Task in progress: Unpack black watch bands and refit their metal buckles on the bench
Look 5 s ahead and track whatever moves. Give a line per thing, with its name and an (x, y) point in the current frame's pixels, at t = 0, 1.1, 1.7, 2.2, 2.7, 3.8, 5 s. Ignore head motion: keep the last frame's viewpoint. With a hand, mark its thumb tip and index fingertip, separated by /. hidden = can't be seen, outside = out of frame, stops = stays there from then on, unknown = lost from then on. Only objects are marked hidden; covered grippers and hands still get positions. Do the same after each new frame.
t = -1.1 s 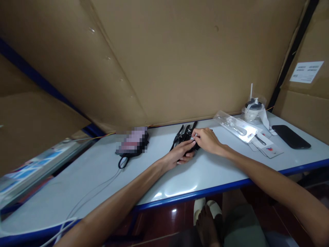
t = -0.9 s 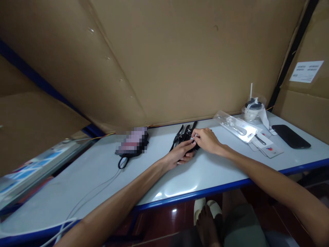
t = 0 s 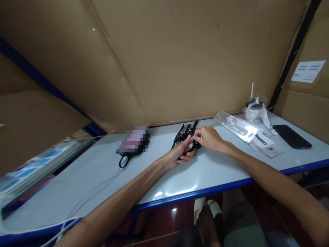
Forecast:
left hand: (193, 135)/(200, 142) (191, 134)/(198, 143) (191, 134)/(197, 144) (192, 134)/(195, 145) (191, 133)/(198, 144) (191, 133)/(198, 143) (200, 141)/(201, 150)
right hand: (196, 136)/(195, 140) (192, 131)/(194, 138) (193, 125)/(198, 139) (197, 121)/(200, 134) (193, 126)/(196, 135) (191, 132)/(195, 140) (196, 124)/(197, 131)

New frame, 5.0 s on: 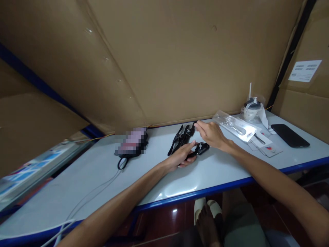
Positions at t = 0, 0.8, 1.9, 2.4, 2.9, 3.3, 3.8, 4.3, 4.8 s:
black watch with strap: (199, 149) (195, 139) (190, 135) (190, 136) (192, 136) (192, 137) (191, 135) (193, 138) (167, 121)
left hand: (199, 142)/(200, 151) (196, 141)/(193, 147) (192, 137)/(188, 144) (193, 138)/(188, 145) unknown
right hand: (195, 124)/(196, 131) (192, 134)/(197, 141) (195, 136)/(194, 139) (197, 134)/(197, 137) (190, 135)/(193, 141) (192, 133)/(194, 143) (194, 128)/(196, 136) (189, 133)/(196, 142) (196, 121)/(202, 133)

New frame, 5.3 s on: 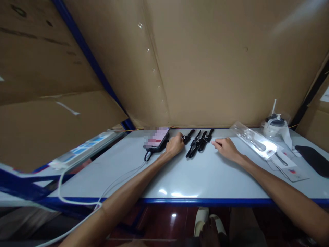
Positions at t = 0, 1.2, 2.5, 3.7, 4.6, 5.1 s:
black watch with strap: (186, 139) (204, 140) (188, 140) (185, 140) stops
black watch with strap: (194, 143) (209, 141) (198, 139) (194, 144) stops
black watch with strap: (200, 143) (212, 141) hidden (199, 138) stops
black watch with strap: (208, 139) (208, 139) (208, 139) (215, 146) (218, 152) (217, 154)
left hand: (182, 140)/(183, 138) (205, 150)/(205, 141) (199, 145)/(201, 138) (203, 153)/(205, 146) (211, 165)/(215, 159) (202, 146)/(205, 135)
right hand: (213, 142)/(218, 150) (219, 135)/(218, 136) (235, 129)/(232, 131) (218, 137)/(219, 143) (222, 142)/(222, 144) (230, 132)/(231, 136)

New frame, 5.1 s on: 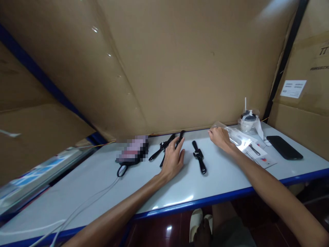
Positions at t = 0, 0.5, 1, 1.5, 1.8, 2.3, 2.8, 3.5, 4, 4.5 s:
black watch with strap: (198, 155) (198, 161) (196, 153) (198, 153) (202, 151) (203, 149) stops
left hand: (183, 150)/(185, 138) (192, 156)/(195, 154) (194, 159)/(197, 156) (190, 148)/(190, 147) (188, 149)/(186, 149) (182, 148)/(186, 147) (183, 149)/(187, 148) (184, 150)/(188, 149) stops
right hand: (210, 131)/(212, 135) (200, 150)/(203, 150) (211, 145)/(204, 144) (202, 153)/(194, 153) (209, 149)/(202, 151) (203, 143)/(208, 139) (209, 131)/(210, 134) (209, 132)/(210, 135) (209, 133)/(210, 136) (209, 137)/(210, 138)

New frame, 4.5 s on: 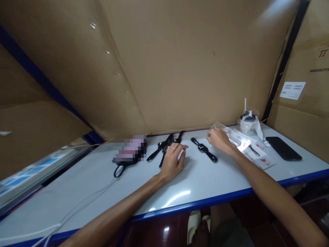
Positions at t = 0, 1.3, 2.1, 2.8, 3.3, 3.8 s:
black watch with strap: (203, 148) (202, 147) (205, 148) (199, 159) (203, 164) (206, 151)
left hand: (184, 151)/(188, 149) (184, 151)/(189, 150) (198, 170)/(209, 163) (187, 150)/(187, 138) (205, 180)/(210, 160) (186, 152)/(188, 149)
right hand: (209, 137)/(209, 139) (208, 150)/(206, 147) (209, 145)/(201, 145) (205, 137)/(207, 140) (204, 139)/(205, 142) (212, 150)/(205, 151)

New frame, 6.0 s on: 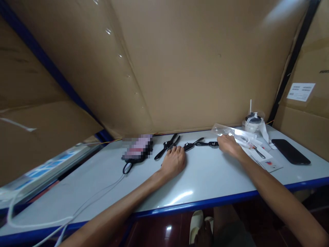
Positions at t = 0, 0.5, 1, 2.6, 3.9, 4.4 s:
black watch with strap: (189, 146) (188, 142) (188, 142) (193, 140) (208, 144) (201, 138)
black watch with strap: hidden (210, 153) (196, 161) (189, 157) (182, 153) (177, 142)
left hand: (181, 157)/(184, 154) (189, 153)/(187, 143) (196, 160)/(193, 147) (193, 159)/(191, 146) (186, 152)/(186, 143) (191, 151)/(192, 138)

